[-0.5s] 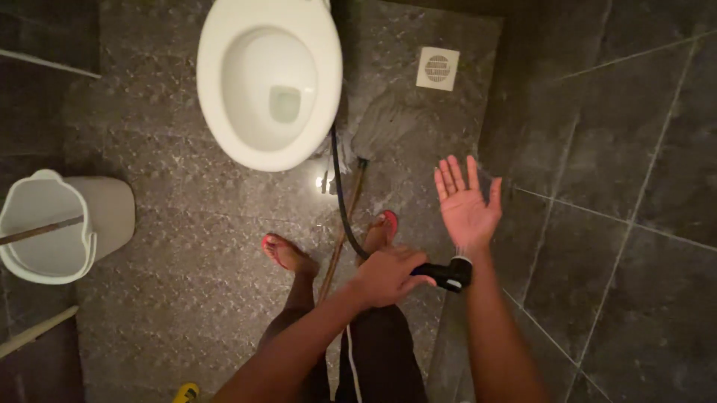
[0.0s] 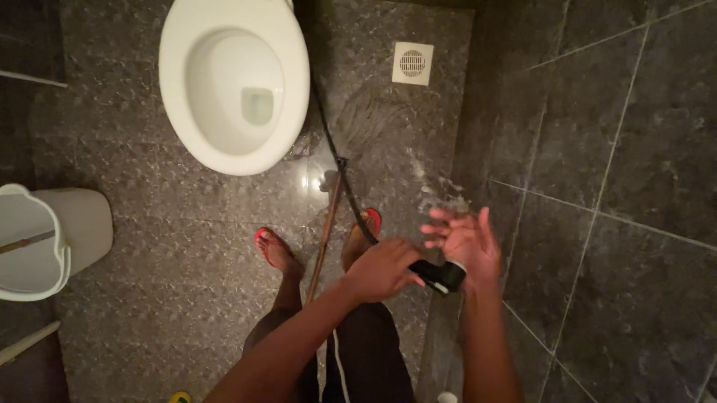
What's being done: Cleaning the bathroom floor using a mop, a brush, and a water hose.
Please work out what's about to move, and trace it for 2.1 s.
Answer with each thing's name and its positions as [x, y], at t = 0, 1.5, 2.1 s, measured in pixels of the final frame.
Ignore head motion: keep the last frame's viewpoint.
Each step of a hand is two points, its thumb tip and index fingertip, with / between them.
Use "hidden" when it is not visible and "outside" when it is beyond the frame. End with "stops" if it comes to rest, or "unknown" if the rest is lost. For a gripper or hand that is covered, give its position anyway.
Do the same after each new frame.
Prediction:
black hand sprayer with hose: [438, 275] [505, 212] [492, 207]
left hand: [421, 287]/[415, 260] [497, 239]/[522, 231] [488, 232]/[509, 206]
right hand: [488, 213]/[456, 218] [482, 205]/[478, 230] [500, 209]/[502, 243]

